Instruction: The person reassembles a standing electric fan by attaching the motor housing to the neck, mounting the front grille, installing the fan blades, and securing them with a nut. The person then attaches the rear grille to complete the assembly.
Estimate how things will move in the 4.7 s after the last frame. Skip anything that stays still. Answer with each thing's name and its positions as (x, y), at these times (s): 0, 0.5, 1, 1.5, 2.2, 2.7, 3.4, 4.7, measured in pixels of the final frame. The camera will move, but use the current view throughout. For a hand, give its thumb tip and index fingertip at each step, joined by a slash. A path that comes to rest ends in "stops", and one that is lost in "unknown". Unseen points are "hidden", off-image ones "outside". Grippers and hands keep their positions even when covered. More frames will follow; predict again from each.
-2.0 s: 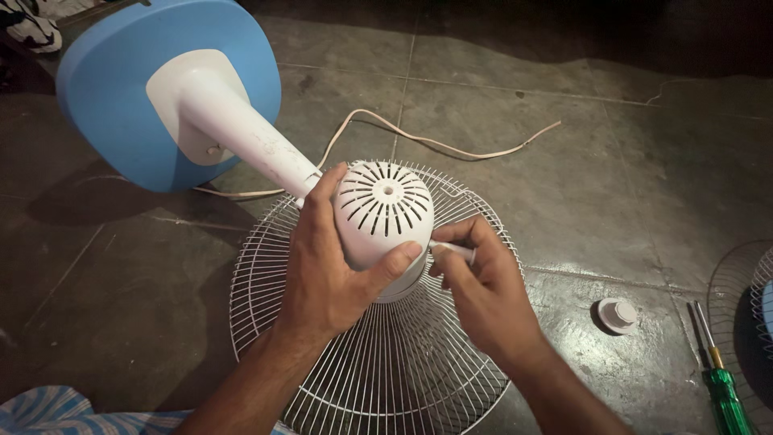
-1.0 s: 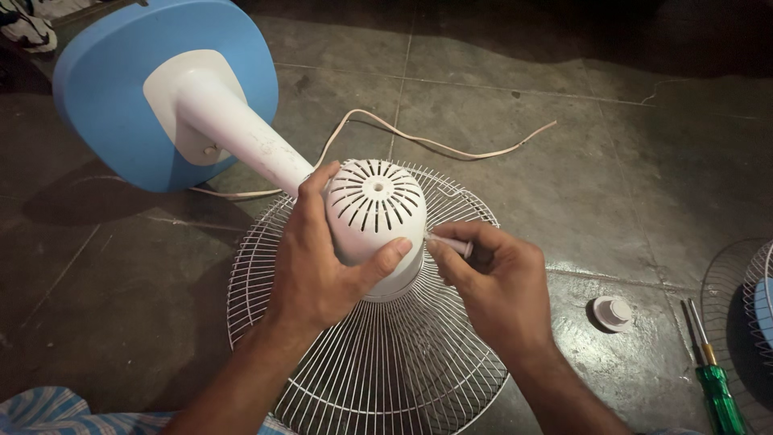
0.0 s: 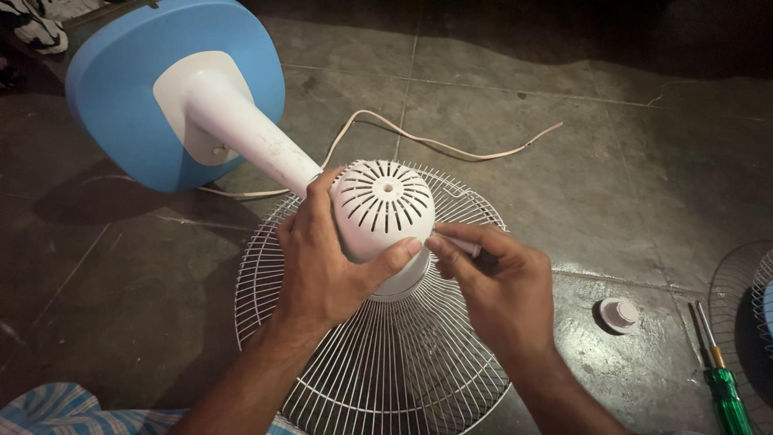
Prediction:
small white oscillation knob pin: (459, 245) (460, 235) (458, 241) (457, 236) (453, 235) (451, 237) stops
left hand: (411, 246)/(344, 168) (411, 250)/(342, 167) (410, 251)/(341, 167) (414, 250)/(343, 169) (411, 250)/(345, 171) (415, 253)/(345, 170) (416, 255)/(347, 174) (365, 227)/(344, 174)
right hand: (436, 251)/(437, 234) (437, 232)/(435, 213) (441, 240)/(444, 228) (440, 234)/(461, 219) (468, 247)/(447, 225) (464, 250)/(450, 226) (460, 246)/(449, 229) (456, 246)/(454, 232)

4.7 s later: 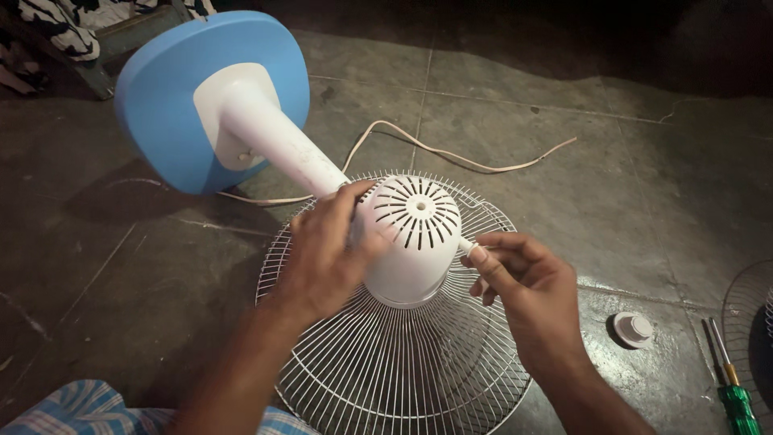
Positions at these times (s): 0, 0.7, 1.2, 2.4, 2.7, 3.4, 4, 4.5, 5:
small white oscillation knob pin: (467, 247) (469, 241) (478, 235) (477, 220) (475, 219) (483, 221) stops
left hand: (391, 235)/(369, 183) (340, 235)/(351, 168) (339, 216)/(353, 168) (346, 213)/(346, 184) (348, 207)/(359, 180) (347, 204)/(356, 179) (347, 209)/(354, 180) (352, 217)/(358, 183) (358, 221)/(360, 182)
right hand: (478, 255)/(476, 242) (475, 254)/(478, 242) (489, 249)/(483, 232) (482, 227)/(477, 223) (478, 223)/(468, 223) (486, 225)/(479, 222) (492, 231)/(487, 223) (493, 229)/(479, 227) (491, 223)/(489, 236)

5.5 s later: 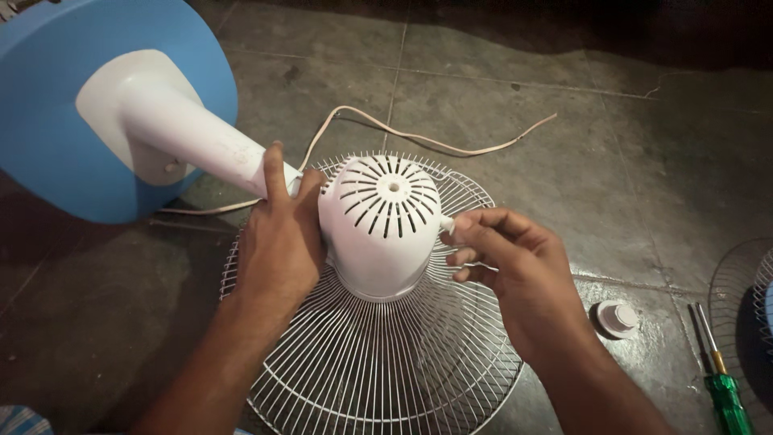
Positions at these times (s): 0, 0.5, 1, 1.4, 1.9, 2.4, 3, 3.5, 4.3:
left hand: (317, 214)/(318, 170) (317, 214)/(315, 172) (316, 205)/(320, 167) (295, 228)/(316, 161) (293, 227)/(313, 173) (301, 228)/(294, 163) (291, 245)/(316, 187) (301, 242)/(314, 192) (291, 215)/(323, 177)
right hand: (465, 222)/(457, 227) (449, 223)/(450, 222) (461, 220)/(458, 218) (426, 326)/(479, 217) (380, 377)/(441, 251) (387, 381)/(444, 250) (404, 379)/(445, 244) (401, 366)/(445, 237) (367, 309)/(426, 222)

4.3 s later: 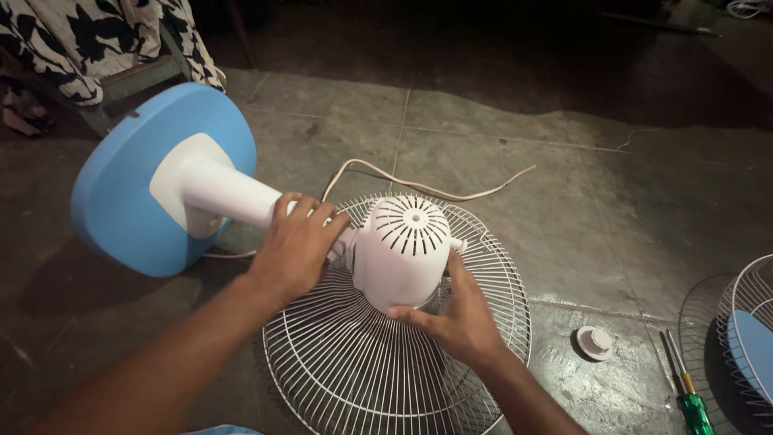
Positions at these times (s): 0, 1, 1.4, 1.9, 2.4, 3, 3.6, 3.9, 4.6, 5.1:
white electric fan with blue base and wire grille: (378, 256) (389, 246) (418, 217) (445, 198) (439, 178) (408, 201) (399, 223) stops
left hand: (320, 247)/(345, 215) (249, 219)/(261, 172) (250, 211)/(263, 164) (264, 217)/(293, 174) (279, 200)/(308, 164) (267, 208)/(280, 195) (277, 194)/(286, 172) (242, 210)/(244, 179) (302, 310)/(290, 285) (298, 315)/(280, 293)
right hand: (386, 319)/(430, 248) (389, 289)/(439, 233) (436, 211)/(453, 184) (474, 179)/(496, 187) (513, 144)/(520, 131) (504, 63)/(510, 50) (503, 113)/(532, 96) (545, 191)/(603, 139) (621, 293)/(640, 281) outside

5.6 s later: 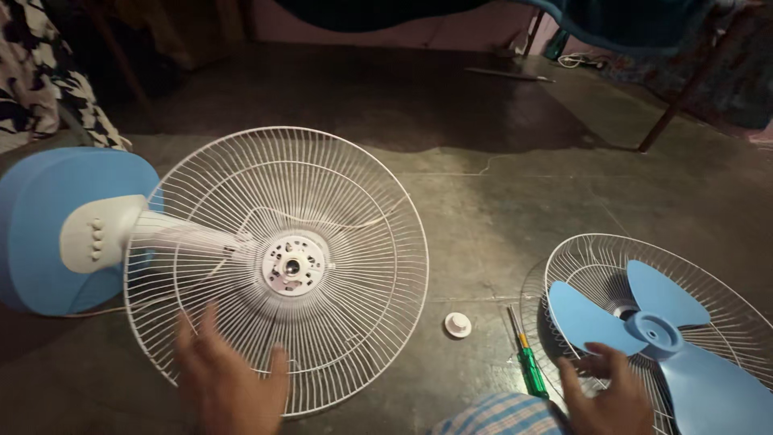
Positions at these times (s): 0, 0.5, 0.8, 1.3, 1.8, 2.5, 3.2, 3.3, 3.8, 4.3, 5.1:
blue three-blade fan propeller: (653, 332) (653, 332) (666, 336) (660, 339) (686, 300) (408, 242) (243, 272) (244, 265) (241, 267) (246, 266) (248, 264)
left hand: (281, 351)/(204, 308) (414, 316)/(368, 260) (408, 323)/(371, 264) (542, 322)/(505, 264) (560, 322)/(517, 281) (425, 282)/(428, 259) (268, 286)/(276, 272) (269, 281)/(274, 267) (260, 280)/(264, 270) (267, 280)/(267, 272) (264, 272)/(270, 267)
right hand: (563, 365)/(592, 348) (624, 354)/(670, 307) (638, 351)/(700, 325) (647, 350)/(686, 363) (671, 316)/(729, 322) (441, 257)/(483, 217) (285, 275)/(300, 280) (284, 270)/(300, 276) (272, 274)/(303, 286) (269, 274)/(297, 285) (279, 276)/(307, 284)

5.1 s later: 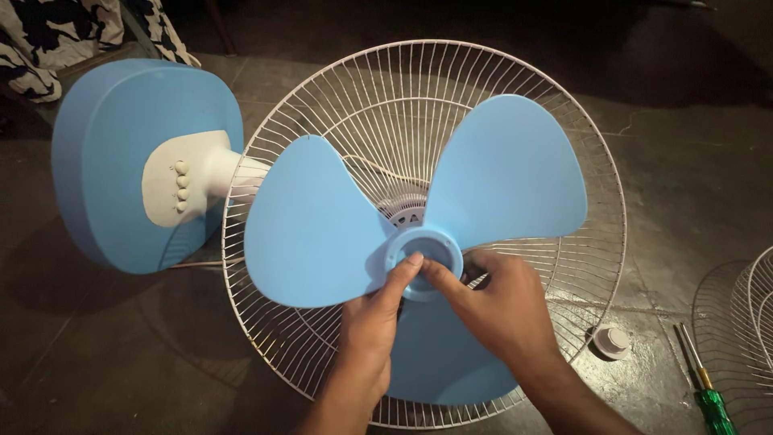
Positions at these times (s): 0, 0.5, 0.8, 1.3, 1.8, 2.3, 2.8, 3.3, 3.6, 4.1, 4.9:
white electric fan with blue base and wire grille: (391, 205) (391, 205) (391, 205) (391, 205) (391, 205) (377, 198) (409, 212) (401, 204) (398, 198) (390, 202) (390, 202)
blue three-blade fan propeller: (423, 261) (424, 261) (423, 262) (425, 257) (421, 254) (413, 253) (440, 268) (433, 254) stops
white plastic blade nut: (612, 341) (612, 341) (612, 341) (612, 341) (612, 341) (612, 341) (612, 341) (612, 341) (612, 341) (612, 341) (598, 324)
left hand: (412, 261)/(406, 252) (415, 276)/(380, 299) (437, 278)/(415, 261) (458, 291)/(427, 225) (455, 289)/(425, 224) (448, 284)/(437, 224) (440, 325)/(444, 253) (432, 322)/(429, 249) (434, 322)/(431, 245) (436, 326)/(432, 251) (439, 329)/(436, 248)
right hand: (426, 268)/(452, 277) (431, 271)/(455, 280) (465, 275)/(498, 264) (475, 278)/(500, 244) (602, 185)/(638, 152) (580, 190)/(564, 179) (595, 185)/(581, 174) (593, 176)/(596, 174) (631, 193)/(629, 189) (627, 341)/(656, 322) (606, 340)/(611, 313)

